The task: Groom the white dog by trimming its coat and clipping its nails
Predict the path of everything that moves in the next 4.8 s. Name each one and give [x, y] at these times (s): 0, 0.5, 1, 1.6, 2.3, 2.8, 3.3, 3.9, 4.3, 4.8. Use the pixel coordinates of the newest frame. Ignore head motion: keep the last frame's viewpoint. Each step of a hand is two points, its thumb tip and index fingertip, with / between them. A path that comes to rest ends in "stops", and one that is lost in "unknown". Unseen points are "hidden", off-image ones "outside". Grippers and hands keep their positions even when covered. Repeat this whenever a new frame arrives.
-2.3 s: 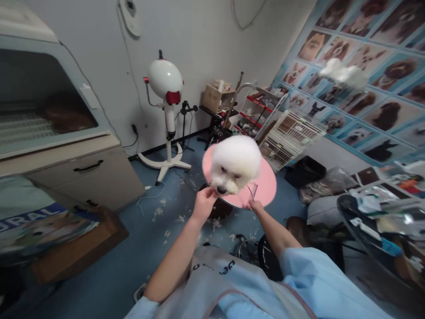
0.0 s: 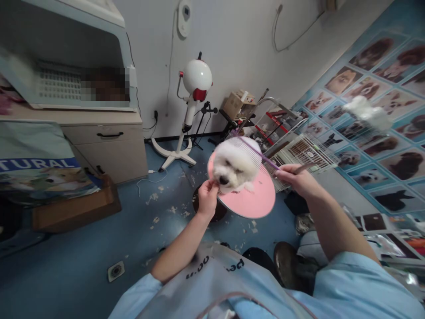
purple metal grooming comb: [256, 154] [266, 137] [247, 159] [248, 146] hidden hidden [251, 207] stops
curved steel grooming scissors: [302, 169] [303, 167] [284, 181] [278, 167] [274, 169] [269, 184] [265, 199] [257, 178] [259, 179] [263, 178]
fluffy white dog: [237, 165] [239, 168] [242, 170] [240, 170] [242, 167] [244, 167] [248, 165] [242, 161] stops
left hand: [219, 182]/[218, 184] [218, 182]/[216, 184] [227, 187]/[221, 190] [223, 188]/[216, 189] [227, 186]/[219, 186] [234, 189]/[224, 186] [238, 181]/[230, 177] [231, 178]/[226, 175] [230, 180]/[224, 179] [227, 182]/[222, 181]
right hand: [274, 175]/[274, 180] [279, 165]/[281, 172] [281, 172]/[283, 178] [273, 161]/[276, 167] [264, 171]/[265, 176] unknown

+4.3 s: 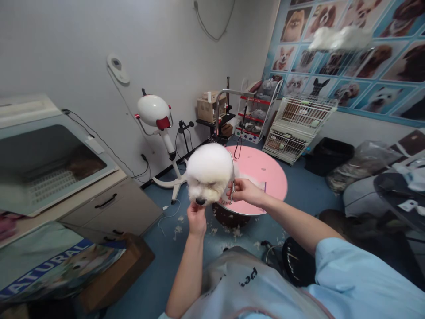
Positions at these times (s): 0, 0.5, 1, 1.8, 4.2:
curved steel grooming scissors: [233, 185] [238, 182] [239, 177] [240, 170] hidden
right hand: [230, 198]/[228, 188] [237, 196]/[233, 186] [239, 192]/[236, 184] [245, 184]/[240, 177] unknown

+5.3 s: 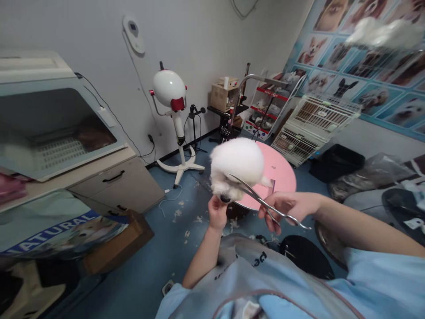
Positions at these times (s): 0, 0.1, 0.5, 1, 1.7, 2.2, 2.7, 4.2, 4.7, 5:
purple metal grooming comb: [272, 187] [272, 187] [272, 187] [272, 187] [272, 187] [272, 187] [277, 186] [241, 235] [216, 231] [285, 245]
curved steel grooming scissors: [266, 204] [265, 205] [263, 211] [269, 207] [265, 212] [269, 198] [271, 192] [223, 313] [226, 313] [255, 300]
left hand: [228, 199]/[225, 197] [228, 199]/[225, 197] [226, 201]/[223, 198] [222, 198]/[217, 195] [225, 198]/[219, 193] [235, 206]/[230, 198] [236, 198]/[232, 202] [245, 201]/[242, 201] [241, 198]/[240, 200] [247, 196]/[248, 183]
right hand: [290, 227]/[263, 221] [289, 229]/[263, 222] [286, 237]/[261, 227] [294, 230]/[261, 222] [292, 232]/[261, 225] unknown

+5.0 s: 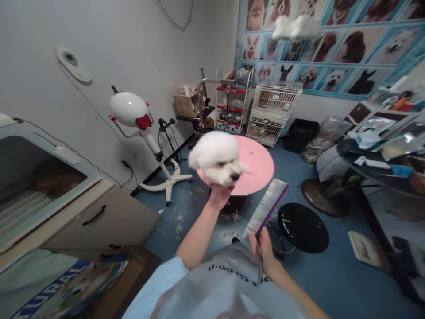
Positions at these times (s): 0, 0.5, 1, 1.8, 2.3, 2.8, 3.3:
purple metal grooming comb: [268, 208] [264, 184] [255, 187] [255, 187] [255, 187] hidden hidden
curved steel grooming scissors: [259, 261] [262, 190] [258, 168] [251, 181] [243, 194] [246, 185] [245, 183]
left hand: [228, 181]/[227, 171] [236, 185]/[234, 189] [227, 185]/[226, 191] [228, 190]/[228, 196] [218, 191]/[222, 194] [206, 192]/[208, 193] [205, 191]/[207, 193]
right hand: [251, 233]/[249, 228] [258, 192]/[256, 197] [265, 182]/[251, 178] [269, 191]/[249, 192] [262, 205]/[244, 203] [264, 192]/[244, 195] [263, 191]/[244, 193]

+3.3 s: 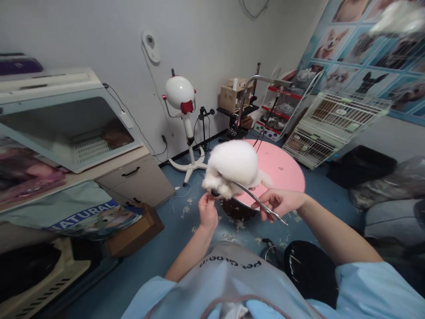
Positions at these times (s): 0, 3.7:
fluffy white dog: [232, 168] [253, 167]
left hand: [214, 193]/[216, 193] [248, 195]/[247, 203]

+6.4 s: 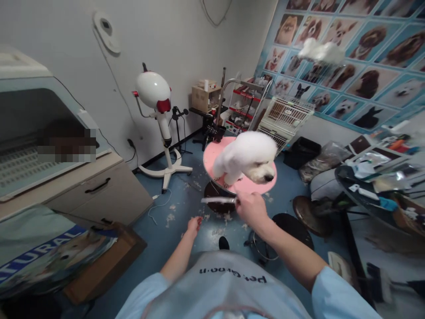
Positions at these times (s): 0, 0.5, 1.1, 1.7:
purple metal grooming comb: [219, 200] [200, 188] [276, 170] [244, 127]
curved steel grooming scissors: [222, 200] [195, 224] [303, 185] [271, 130]
fluffy white dog: [246, 159] [246, 159] [243, 159] [231, 172]
right hand: [240, 202]/[238, 203] [223, 214]/[220, 214] [304, 168]/[299, 166] [259, 137]/[259, 143]

